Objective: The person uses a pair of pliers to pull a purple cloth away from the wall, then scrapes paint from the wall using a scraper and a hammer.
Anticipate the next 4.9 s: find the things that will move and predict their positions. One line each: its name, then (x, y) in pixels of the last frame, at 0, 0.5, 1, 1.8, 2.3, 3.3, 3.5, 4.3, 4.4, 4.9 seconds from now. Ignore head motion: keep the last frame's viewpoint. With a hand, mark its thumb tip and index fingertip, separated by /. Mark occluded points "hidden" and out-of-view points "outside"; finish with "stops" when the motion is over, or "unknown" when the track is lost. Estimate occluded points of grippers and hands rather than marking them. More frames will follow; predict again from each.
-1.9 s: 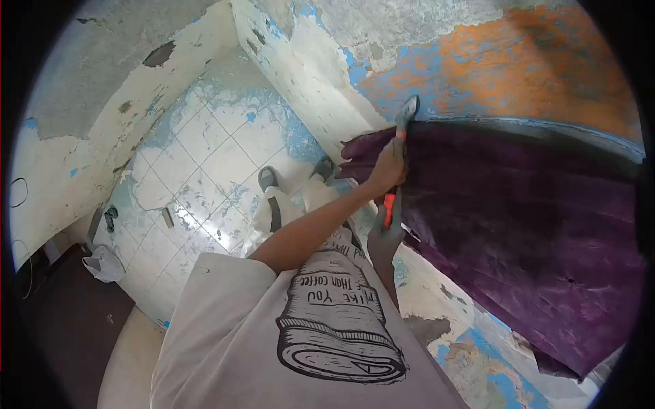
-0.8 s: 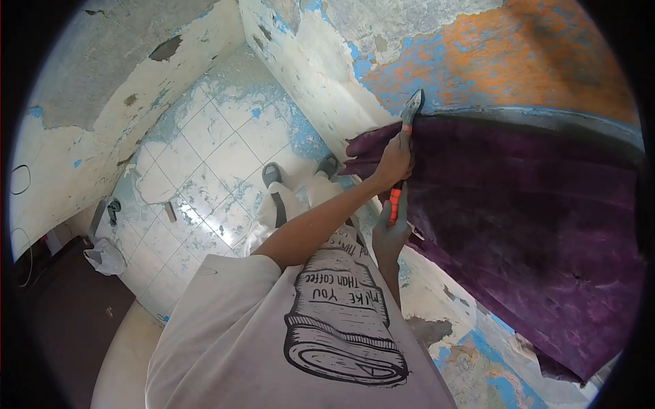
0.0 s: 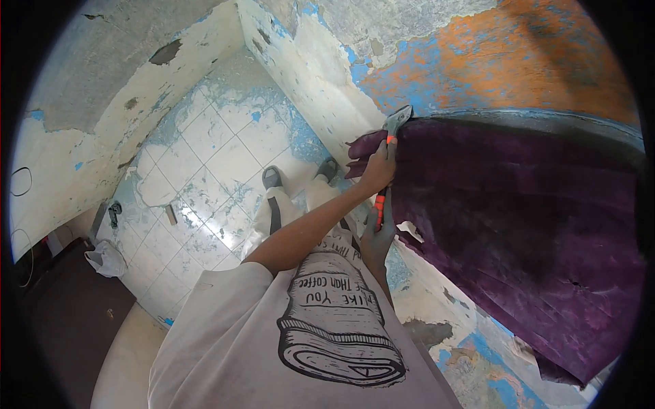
paint scraper with black and orange handle: (388, 166) (385, 160) (385, 160) (391, 164) (387, 160) (338, 104) (337, 98) (351, 113) (351, 113) (361, 109)
left hand: (395, 141)/(394, 155) (391, 136)/(394, 153) (390, 132)/(391, 150) (396, 131)/(395, 150) (392, 131)/(392, 153) (301, 140)/(299, 161) (310, 123)/(297, 140) (320, 132)/(305, 136) (321, 133)/(305, 137) (317, 124)/(306, 129)
right hand: (376, 209)/(388, 192) (373, 205)/(384, 187) (371, 204)/(384, 185) (379, 206)/(387, 188) (373, 205)/(387, 186) (363, 76)/(352, 80) (366, 73)/(355, 83) (371, 89)/(369, 104) (371, 90)/(369, 105) (387, 87)/(383, 102)

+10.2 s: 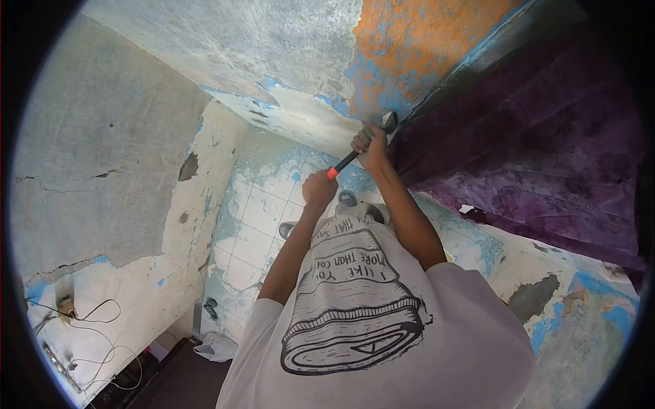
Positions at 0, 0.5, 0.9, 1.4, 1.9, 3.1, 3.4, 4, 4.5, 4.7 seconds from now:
paint scraper with black and orange handle: (359, 149) (358, 149) (360, 140) (361, 151) (365, 136) (368, 141) (373, 144) (369, 151) (371, 147) (374, 137)
left hand: (331, 175)/(328, 177) (331, 175)/(326, 178) (335, 173)/(332, 177) (336, 179)/(333, 182) (344, 167)/(339, 170) (360, 173)/(352, 183) (366, 173)/(357, 183) (359, 183)/(352, 194) (363, 173)/(356, 183) (364, 171)/(358, 181)
right hand: (366, 122)/(374, 136) (366, 121)/(375, 138) (361, 116)/(372, 132) (365, 122)/(373, 134) (366, 102)/(374, 114) (365, 107)/(370, 118) (371, 112)/(375, 122) (368, 123)/(375, 134) (370, 119)/(374, 128) (370, 116)/(376, 126)

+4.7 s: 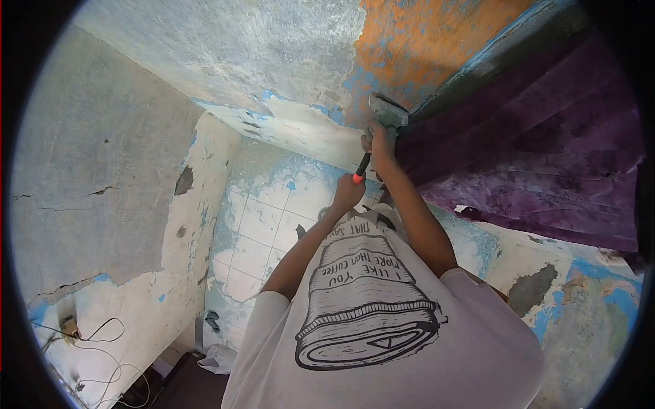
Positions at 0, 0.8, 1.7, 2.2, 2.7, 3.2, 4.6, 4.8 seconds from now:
paint scraper with black and orange handle: (372, 144) (368, 157) (372, 152) (374, 156) (376, 147) (371, 154) stops

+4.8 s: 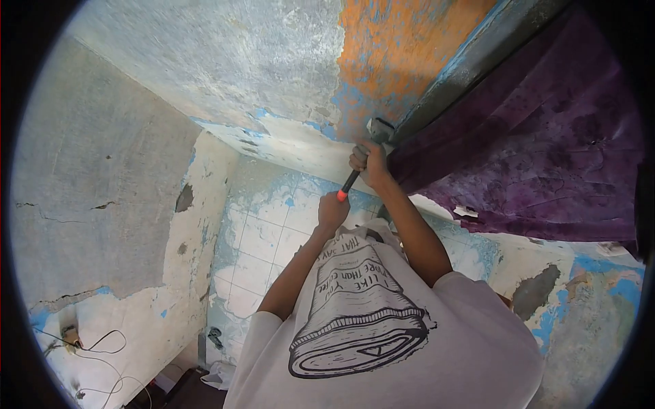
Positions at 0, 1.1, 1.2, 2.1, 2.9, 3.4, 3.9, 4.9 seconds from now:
paint scraper with black and orange handle: (359, 166) (343, 183) (338, 182) (345, 161) (350, 166) (354, 171) stops
left hand: (344, 194)/(342, 199) (343, 211)/(332, 226) (341, 211)/(331, 224) (346, 191)/(342, 203) (342, 201)/(335, 205) (348, 203)/(344, 208) (342, 205)/(337, 209) (349, 208)/(343, 212)
right hand: (358, 135)/(372, 150) (340, 161)/(345, 173) (334, 155)/(339, 168) (335, 148)/(344, 164) (339, 149)/(349, 160) (341, 153)/(352, 163) (338, 152)/(350, 163) (340, 156)/(355, 166)

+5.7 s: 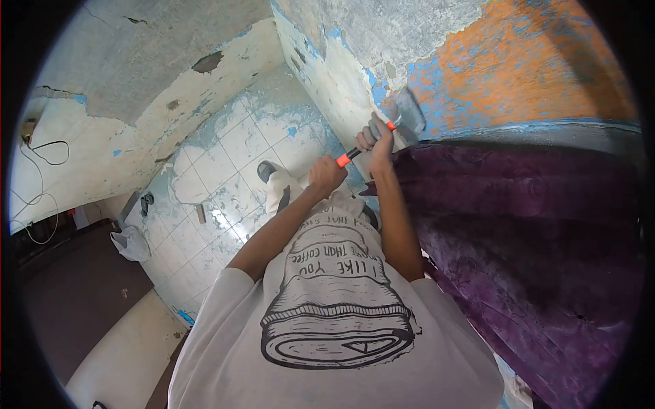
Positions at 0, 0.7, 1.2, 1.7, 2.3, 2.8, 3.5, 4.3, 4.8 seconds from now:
paint scraper with black and orange handle: (375, 138) (369, 142) (358, 145) (342, 153) (361, 149) (366, 147) (368, 143) (361, 142) (360, 140)
left hand: (339, 167)/(330, 166) (336, 170)/(326, 168) (342, 174)/(329, 175) (321, 177)/(321, 193) (342, 172)/(330, 171) (344, 162)/(337, 162) (343, 157)/(336, 163) (338, 154)/(330, 161) (335, 151)/(328, 159)
right hand: (374, 114)/(380, 136) (373, 119)/(378, 140) (362, 124)/(361, 139) (360, 132)/(350, 140) (381, 127)/(371, 135) (375, 123)/(378, 135) (374, 120)/(377, 131) (368, 117)/(372, 126) (366, 115)/(371, 126)

